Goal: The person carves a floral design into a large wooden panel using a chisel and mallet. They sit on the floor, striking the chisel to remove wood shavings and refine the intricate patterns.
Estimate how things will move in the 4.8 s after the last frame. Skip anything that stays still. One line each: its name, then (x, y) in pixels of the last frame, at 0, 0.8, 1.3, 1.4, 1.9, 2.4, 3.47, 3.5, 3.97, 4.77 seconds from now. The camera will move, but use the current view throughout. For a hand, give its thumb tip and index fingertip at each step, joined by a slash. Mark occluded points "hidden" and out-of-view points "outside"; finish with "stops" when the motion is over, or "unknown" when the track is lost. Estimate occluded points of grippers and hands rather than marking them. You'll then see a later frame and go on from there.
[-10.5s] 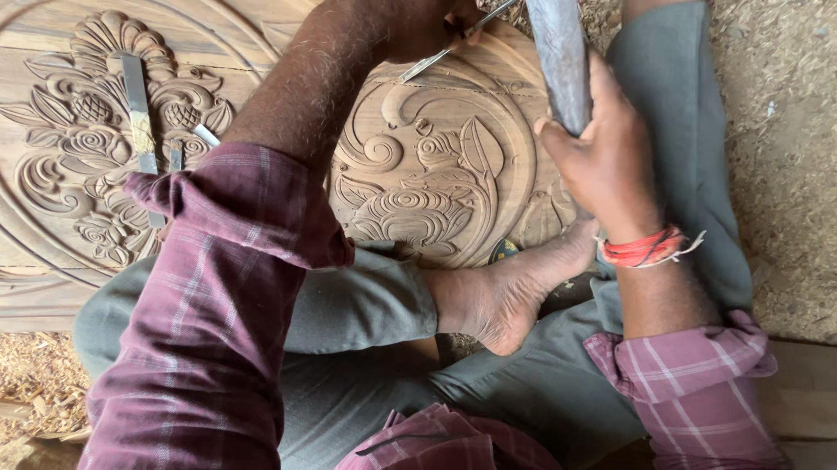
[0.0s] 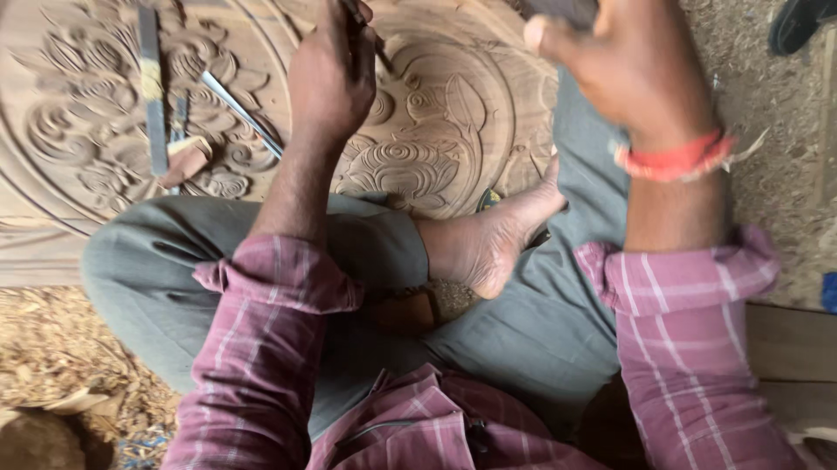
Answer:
thin metal carving chisel: (368, 35) (363, 112) (372, 117) (377, 117) hidden hidden (378, 73) (376, 72) (369, 75) (352, 83)
dark wooden mallet: (565, 13) (577, 86) (575, 85) (590, 87) (610, 109) (546, 125) (591, 97) (590, 98) (581, 91) (590, 115)
left hand: (362, 28)/(350, 13) (375, 115)/(369, 105) (386, 109)/(385, 99) (400, 114)/(394, 97) (477, 181)/(472, 169) (407, 104)/(381, 92) (395, 63)/(385, 39) (393, 60)/(384, 37) (388, 64)/(383, 54) (363, 74)/(358, 68)
right hand: (551, 47)/(553, 13) (539, 119)/(545, 106) (539, 113)/(540, 106) (550, 119)/(553, 107) (577, 123)/(579, 125) (540, 82)/(537, 84) (553, 113)/(565, 106) (551, 114)/(563, 106) (542, 116)/(551, 106) (556, 134)/(560, 129)

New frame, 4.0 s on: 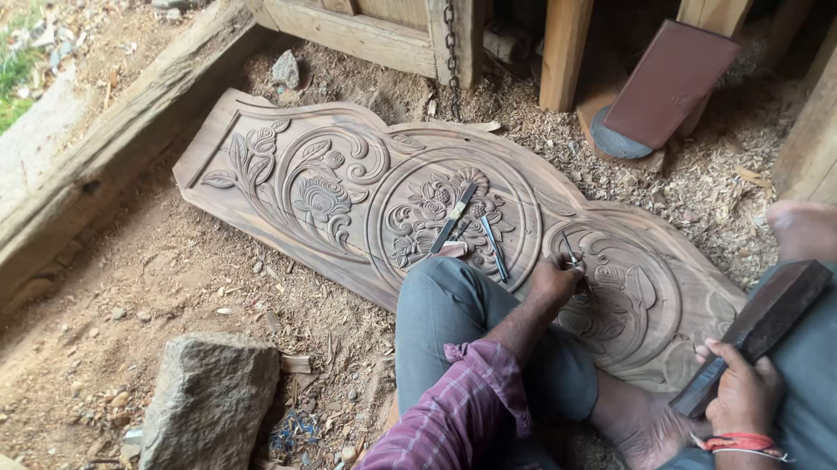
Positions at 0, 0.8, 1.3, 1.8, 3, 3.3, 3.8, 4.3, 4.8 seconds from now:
dark wooden mallet: (755, 334) (764, 353) (762, 353) (756, 355) (732, 347) (732, 348) (736, 347) (724, 295) (618, 255)
left hand: (592, 260)/(589, 255) (569, 262)/(566, 259) (575, 270)/(569, 265) (584, 267)/(577, 262) (592, 267)/(589, 265) (586, 263)/(586, 257) (589, 267)/(589, 258) (590, 269)/(592, 259) (594, 282)/(585, 273)
right hand: (712, 342)/(722, 338) (726, 356)/(730, 356) (722, 357)/(730, 357) (720, 360)/(726, 359) (703, 354)/(700, 352) (702, 358)/(700, 356) (706, 356)/(708, 356) (693, 334)/(719, 319) (659, 251)/(629, 229)

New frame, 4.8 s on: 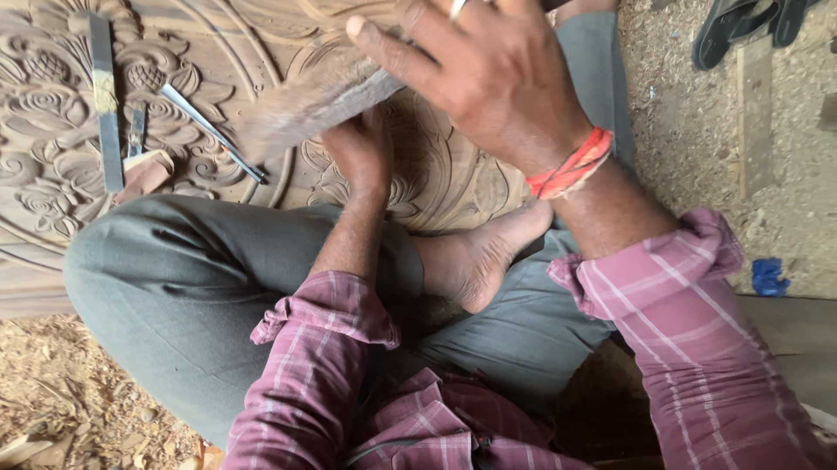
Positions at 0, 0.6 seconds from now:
dark wooden mallet: (373, 86) (360, 70)

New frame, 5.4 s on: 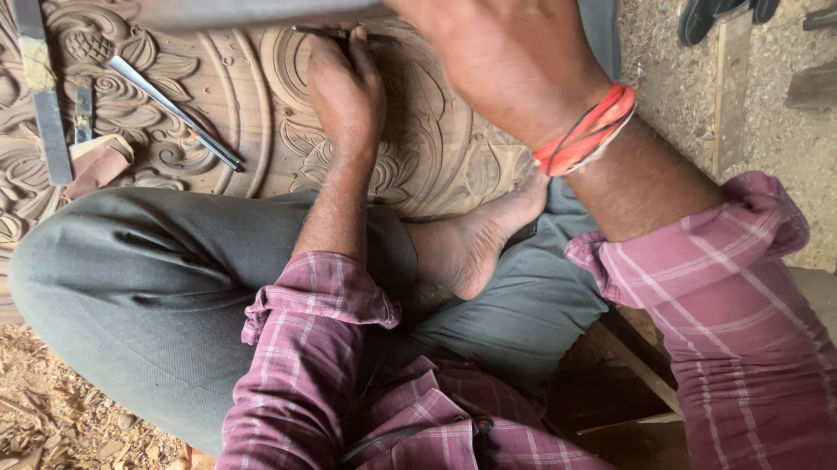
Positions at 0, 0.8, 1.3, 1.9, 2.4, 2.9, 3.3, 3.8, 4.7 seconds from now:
thin metal carving chisel: (343, 34) (340, 30) (344, 23) (349, 13) (395, 34) (434, 52) (430, 54) (425, 48) (420, 40)
dark wooden mallet: hidden hidden hidden (488, 27) (550, 98) (559, 92) (555, 97) (521, 89) (520, 95)
left hand: (356, 36)/(348, 37) (355, 33)/(346, 36) (363, 27)/(351, 33) (360, 16)/(350, 8) (439, 56)/(433, 36) (469, 56)/(459, 48) (470, 57)/(461, 48) (464, 48)/(451, 40) (460, 32)/(445, 32)

